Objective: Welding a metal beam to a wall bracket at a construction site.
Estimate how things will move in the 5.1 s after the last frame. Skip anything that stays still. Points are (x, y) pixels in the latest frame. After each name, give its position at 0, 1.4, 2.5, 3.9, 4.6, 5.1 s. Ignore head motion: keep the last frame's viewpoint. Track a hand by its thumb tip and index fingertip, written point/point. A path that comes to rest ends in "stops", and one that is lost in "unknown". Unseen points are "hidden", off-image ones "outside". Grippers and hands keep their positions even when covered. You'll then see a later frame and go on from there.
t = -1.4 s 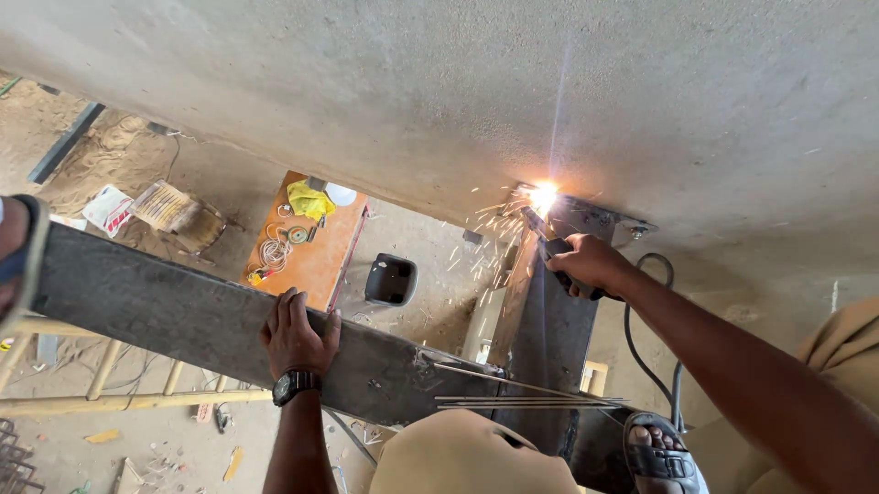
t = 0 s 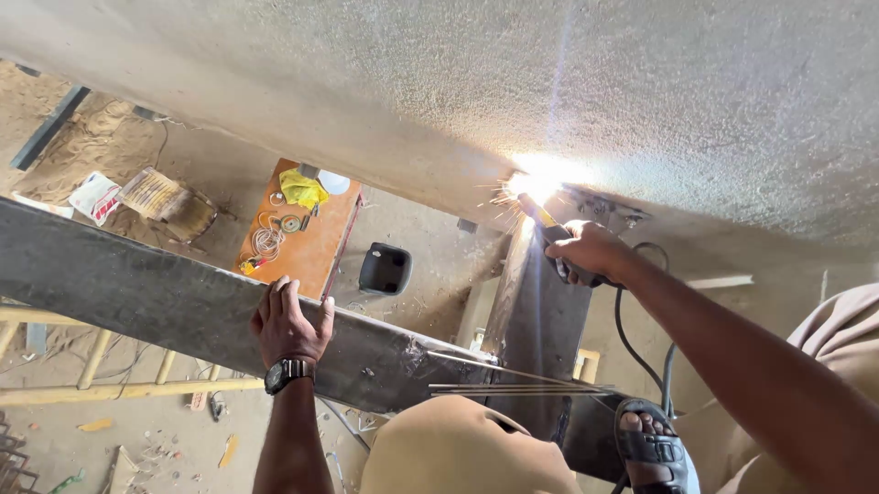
black welding electrode holder: (558, 239) (559, 240) (612, 247) (572, 235) stops
right hand: (549, 252)/(554, 248) (550, 250)/(557, 248) (623, 253)/(609, 239) (555, 269)/(578, 236) (555, 269)/(584, 229) (552, 268)/(580, 226)

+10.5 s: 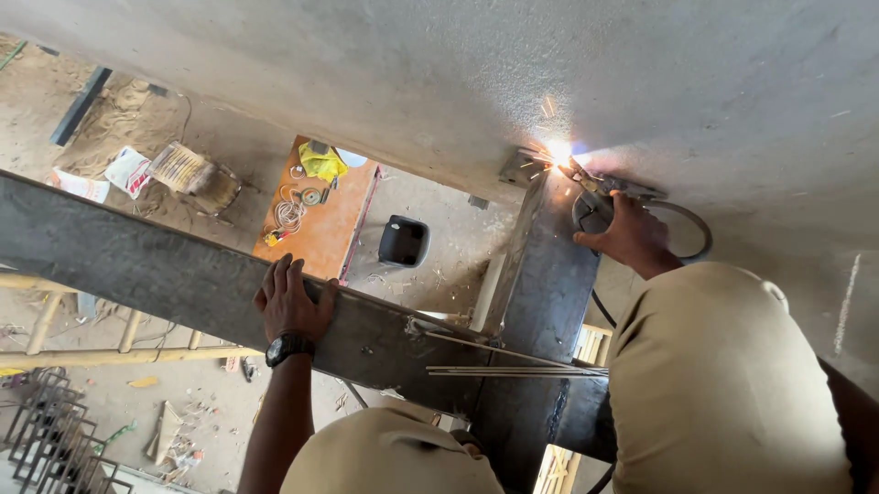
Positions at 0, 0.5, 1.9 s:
black welding electrode holder: (593, 203) (600, 204) (810, 148)
left hand: (334, 285)/(298, 263) (333, 283)/(293, 259) (481, 372)/(484, 351)
right hand: (579, 242)/(616, 193) (582, 238)/(614, 192) (803, 181)/(862, 110)

